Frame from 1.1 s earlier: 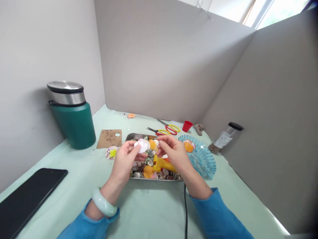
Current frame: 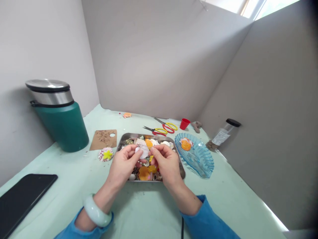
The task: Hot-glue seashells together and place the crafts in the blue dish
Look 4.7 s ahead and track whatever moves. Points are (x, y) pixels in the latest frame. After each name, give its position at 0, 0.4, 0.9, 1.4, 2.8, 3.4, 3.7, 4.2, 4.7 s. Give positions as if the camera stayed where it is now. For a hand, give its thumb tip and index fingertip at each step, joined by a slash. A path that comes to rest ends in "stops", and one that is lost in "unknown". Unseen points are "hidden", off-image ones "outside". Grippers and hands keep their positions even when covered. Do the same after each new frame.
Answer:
yellow hot glue gun: (154, 161) (154, 161) (154, 161) (154, 161) (160, 146) (158, 152) stops
white seashell craft piece: (143, 152) (143, 153) (143, 154) (143, 155) (137, 146) (134, 149) stops
left hand: (148, 150)/(143, 150) (147, 149)/(143, 151) (146, 149)/(143, 153) (145, 149)/(143, 154) (139, 144)/(135, 148) stops
right hand: (151, 147)/(152, 151) (150, 148)/(152, 153) (150, 150)/(153, 154) (151, 150)/(153, 154) (156, 158)/(149, 153) (155, 162)/(149, 162) stops

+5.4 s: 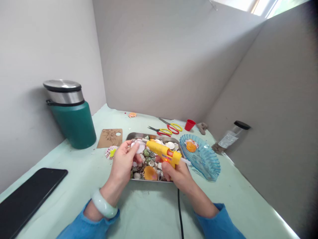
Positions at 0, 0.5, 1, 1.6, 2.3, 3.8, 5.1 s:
yellow hot glue gun: (164, 152) (164, 152) (162, 153) (163, 153) (162, 154) (168, 151) (176, 148)
white seashell craft piece: (139, 147) (139, 146) (139, 146) (141, 148) (141, 149) (143, 146) (155, 160)
left hand: (140, 143)/(139, 144) (141, 143)/(138, 146) (141, 142)/(137, 147) (142, 143)/(140, 149) (144, 145)/(140, 149) (144, 144)/(141, 146) (156, 155)/(155, 153)
right hand: (162, 162)/(156, 163) (161, 161)/(156, 163) (158, 164)/(155, 164) (159, 163)/(155, 163) (159, 164)/(154, 164) (162, 161)/(158, 159) (163, 157)/(164, 153)

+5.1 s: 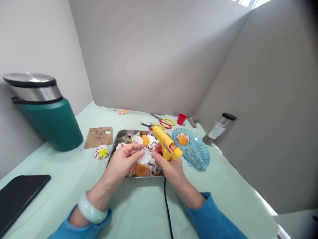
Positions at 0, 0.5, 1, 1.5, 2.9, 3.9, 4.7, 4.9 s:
white seashell craft piece: (145, 156) (145, 157) (146, 158) (146, 160) (146, 159) (147, 155) (145, 155) (138, 150)
left hand: (146, 151)/(145, 149) (147, 151)/(143, 153) (146, 152)/(143, 155) (147, 152)/(144, 156) (144, 149)/(146, 153) (149, 152)/(143, 158) (148, 151)/(141, 162) (140, 144)/(141, 150)

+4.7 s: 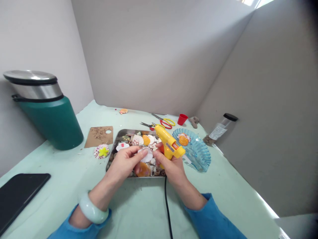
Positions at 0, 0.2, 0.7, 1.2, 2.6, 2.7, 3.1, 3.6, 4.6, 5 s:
yellow hot glue gun: (169, 142) (168, 142) (156, 148) (155, 150) (156, 150) (155, 150) (154, 151) (152, 153) stops
white seashell craft piece: (146, 155) (138, 150) (131, 144) (132, 146) (130, 144) (130, 145) (131, 146) (132, 147) (130, 145) (129, 145)
left hand: (149, 151)/(142, 162) (141, 144)/(141, 150) (134, 141)/(134, 144) (135, 141)/(136, 145) (131, 140)/(132, 145) (132, 140)/(133, 146) (133, 141)/(134, 146) (134, 142)/(135, 145) (133, 140)/(133, 145) (131, 140)/(133, 145)
right hand: (155, 151)/(157, 147) (157, 148)/(156, 148) (150, 158)/(147, 159) (149, 160)/(147, 159) (148, 160)/(148, 161) (148, 161)/(147, 161) (147, 162)/(148, 160) (146, 162)/(147, 161) (145, 162)/(150, 164) (145, 163)/(151, 165)

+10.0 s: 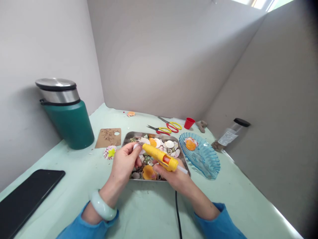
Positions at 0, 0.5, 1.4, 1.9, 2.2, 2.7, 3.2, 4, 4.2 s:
yellow hot glue gun: (160, 156) (165, 151) (157, 160) (155, 163) (155, 163) (157, 162) (157, 161) stops
right hand: (154, 166)/(154, 165) (158, 161)/(157, 164) (154, 167)/(157, 168) (152, 170)/(154, 167) (153, 169)/(154, 166) (154, 168)/(156, 167) (155, 168)/(156, 169) (153, 168)/(159, 171) (154, 167)/(160, 171)

